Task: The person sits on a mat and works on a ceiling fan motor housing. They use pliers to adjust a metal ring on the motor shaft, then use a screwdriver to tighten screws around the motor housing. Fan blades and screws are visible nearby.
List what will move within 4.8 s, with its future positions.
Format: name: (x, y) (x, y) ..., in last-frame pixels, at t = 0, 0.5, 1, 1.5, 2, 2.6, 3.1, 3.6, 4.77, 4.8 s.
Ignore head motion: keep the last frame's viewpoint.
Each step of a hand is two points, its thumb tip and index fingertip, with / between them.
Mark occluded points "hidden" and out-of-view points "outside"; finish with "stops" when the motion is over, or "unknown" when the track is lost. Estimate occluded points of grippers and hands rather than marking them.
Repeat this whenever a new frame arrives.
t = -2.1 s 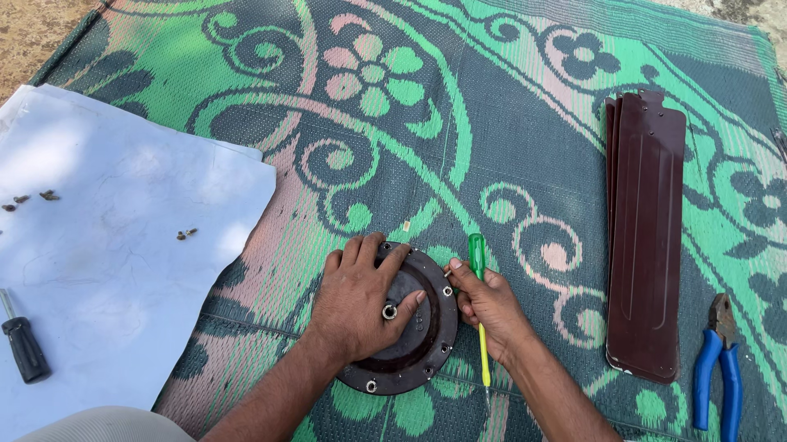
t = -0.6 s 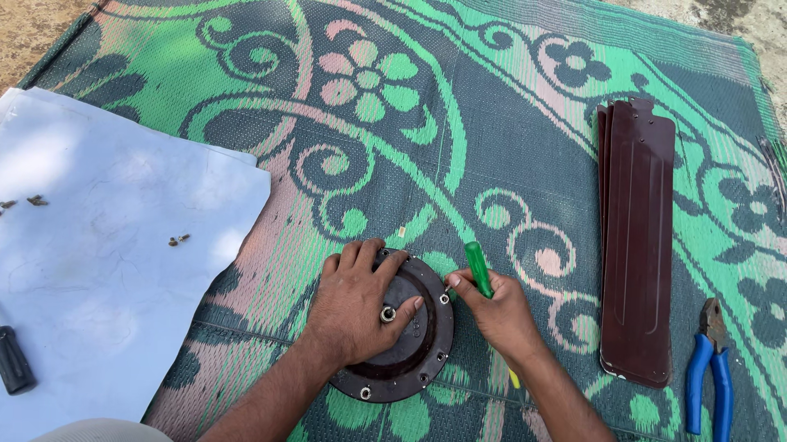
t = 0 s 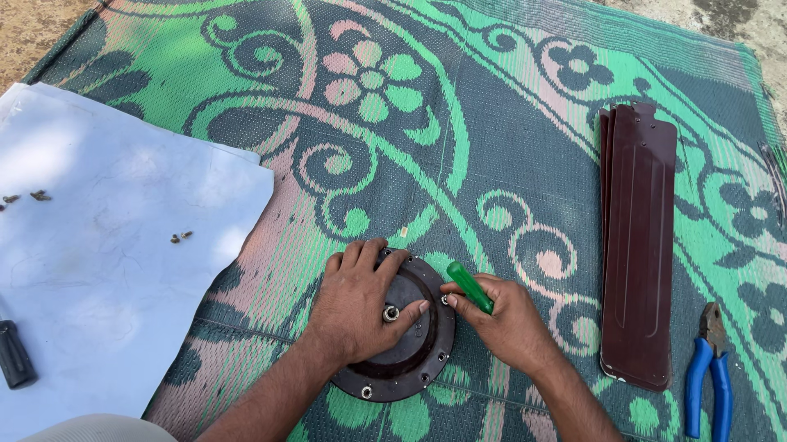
green-handled screwdriver with yellow shaft: (482, 300) (479, 302) (480, 303) (477, 300) (482, 297) (477, 303) (476, 302) (520, 274) (522, 246) (524, 249)
left hand: (421, 308)/(398, 254) (433, 291)/(432, 260) (426, 301)/(425, 276) (415, 309)/(425, 284) (415, 311)/(426, 285) (430, 322)/(427, 286) (432, 324)/(428, 286) (444, 324)/(430, 263) (455, 325)/(457, 252) (455, 331)/(457, 254)
right hand: (450, 301)/(446, 296) (446, 304)/(450, 298) (447, 309)/(451, 297) (445, 309)/(454, 297) (443, 310)/(453, 288) (446, 311)/(451, 300) (445, 307)/(452, 303) (500, 249)/(485, 238) (592, 211)/(516, 251) (596, 214)/(518, 254)

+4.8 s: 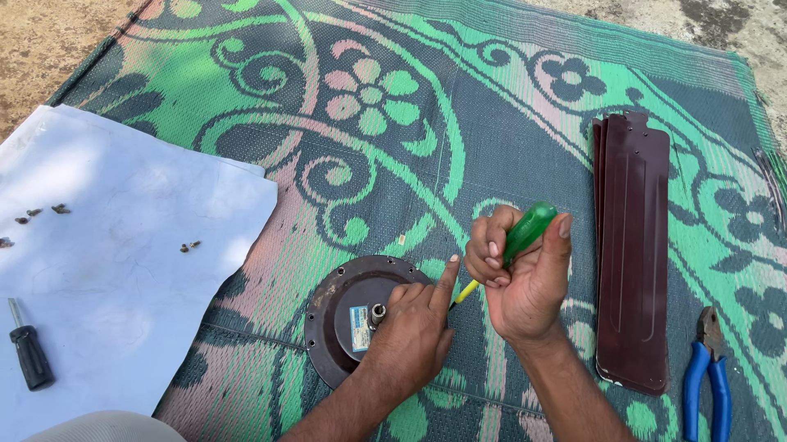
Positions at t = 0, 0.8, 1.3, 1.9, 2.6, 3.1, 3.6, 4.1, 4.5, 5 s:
green-handled screwdriver with yellow shaft: (507, 253) (499, 275) (484, 280) (474, 282) (494, 290) (495, 295) (492, 295) (483, 286) (491, 280) (492, 278)
left hand: (448, 337)/(448, 260) (439, 328)/(429, 317) (441, 327)/(430, 318) (440, 327)/(429, 317) (440, 323)/(431, 317) (439, 323)/(432, 315) (444, 309)/(444, 267) (480, 314)/(484, 287) (480, 309)/(482, 291) (481, 307)/(486, 282)
right hand: (574, 217)/(503, 258) (564, 251)/(495, 282) (533, 253)/(471, 274) (487, 278)/(478, 259) (481, 282)/(482, 267) (505, 289)/(497, 267) (475, 287)/(502, 273) (486, 298)/(487, 253) (476, 292)/(488, 268) (481, 299)/(489, 265)

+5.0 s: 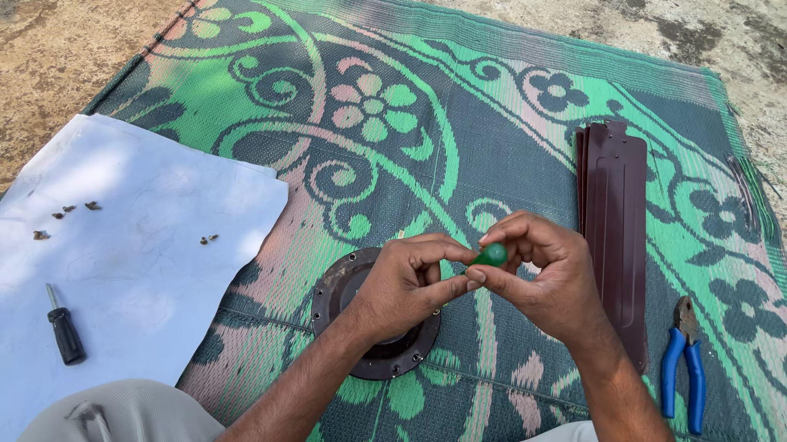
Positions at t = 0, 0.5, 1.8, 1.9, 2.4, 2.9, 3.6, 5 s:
left hand: (475, 285)/(479, 263) (477, 291)/(481, 270) (477, 286)/(487, 264) (478, 285)/(486, 266) (476, 281)/(482, 263) (481, 283)/(482, 275) (486, 292)/(487, 283) (488, 294)/(491, 283)
right hand: (475, 276)/(482, 247) (473, 287)/(479, 248) (484, 271)/(477, 245) (481, 269)/(478, 248) (489, 273)/(496, 233) (487, 268)/(483, 239) (479, 265)/(500, 257) (480, 278)/(478, 256)

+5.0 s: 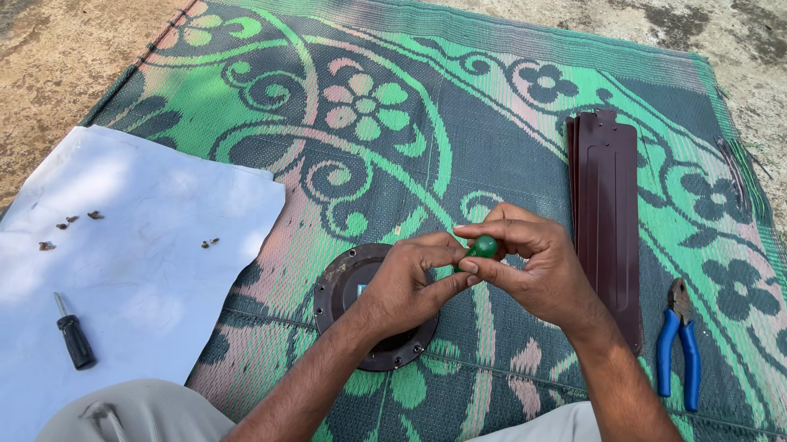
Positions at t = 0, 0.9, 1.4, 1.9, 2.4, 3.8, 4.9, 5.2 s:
green-handled screwdriver with yellow shaft: (475, 254) (472, 259) (482, 261) (483, 268) (467, 261) (474, 264) (481, 260) (447, 277)
left hand: (476, 281)/(478, 270) (478, 285)/(472, 247) (473, 291)/(473, 273) (476, 296)/(460, 278) (434, 325)/(426, 300) (407, 293)/(403, 254) (398, 285)/(403, 260) (398, 282)/(402, 259)
right hand: (467, 265)/(464, 244) (465, 264)/(469, 248) (462, 275)/(484, 261) (466, 285)/(472, 266) (460, 266)/(464, 243) (508, 224)/(490, 266) (524, 214)/(497, 260) (446, 228)/(432, 257)

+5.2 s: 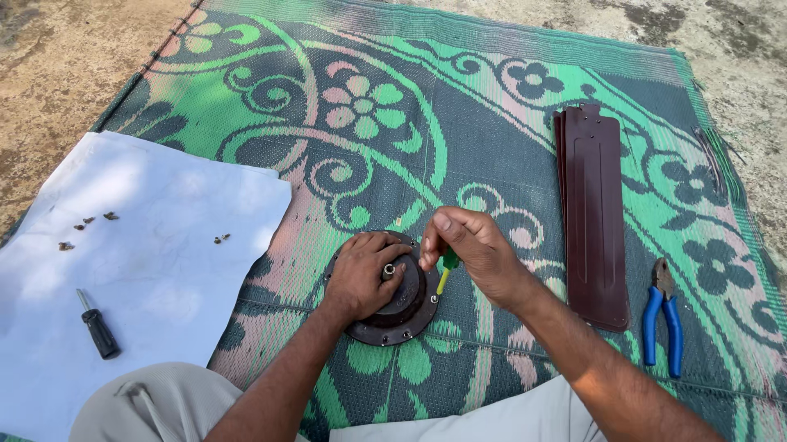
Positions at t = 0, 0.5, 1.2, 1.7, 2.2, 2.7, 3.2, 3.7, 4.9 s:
green-handled screwdriver with yellow shaft: (451, 258) (462, 247) (450, 255) (452, 266) (453, 257) (455, 260) (477, 257) (451, 262) (459, 263)
right hand: (449, 213)/(436, 241) (481, 210)/(467, 247) (472, 222)/(455, 257) (449, 227)/(428, 229) (460, 221)/(452, 252) (461, 211)/(455, 242) (509, 220)/(482, 250) (435, 226)/(407, 200) (465, 210)/(475, 256)

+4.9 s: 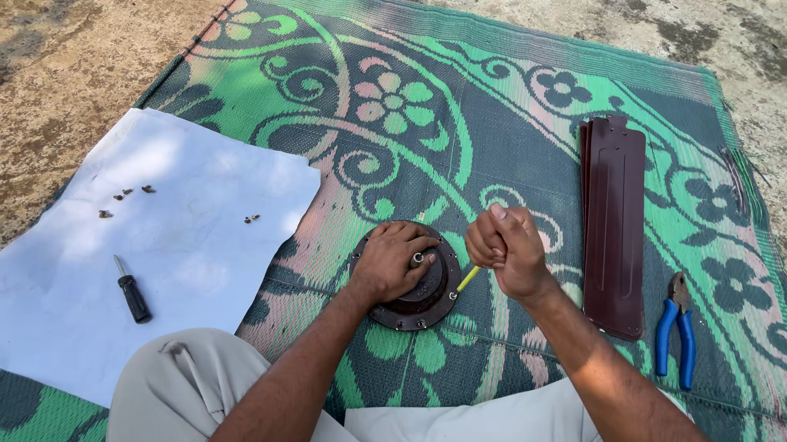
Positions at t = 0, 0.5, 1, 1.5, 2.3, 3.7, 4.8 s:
green-handled screwdriver with yellow shaft: (488, 254) (495, 253) (474, 260) (473, 260) (486, 256) (486, 260) (516, 263)
right hand: (498, 204)/(503, 249) (504, 196)/(501, 240) (480, 228)/(471, 262) (478, 207)/(475, 247) (495, 209)/(500, 249) (498, 211)/(495, 254) (547, 211)/(534, 258)

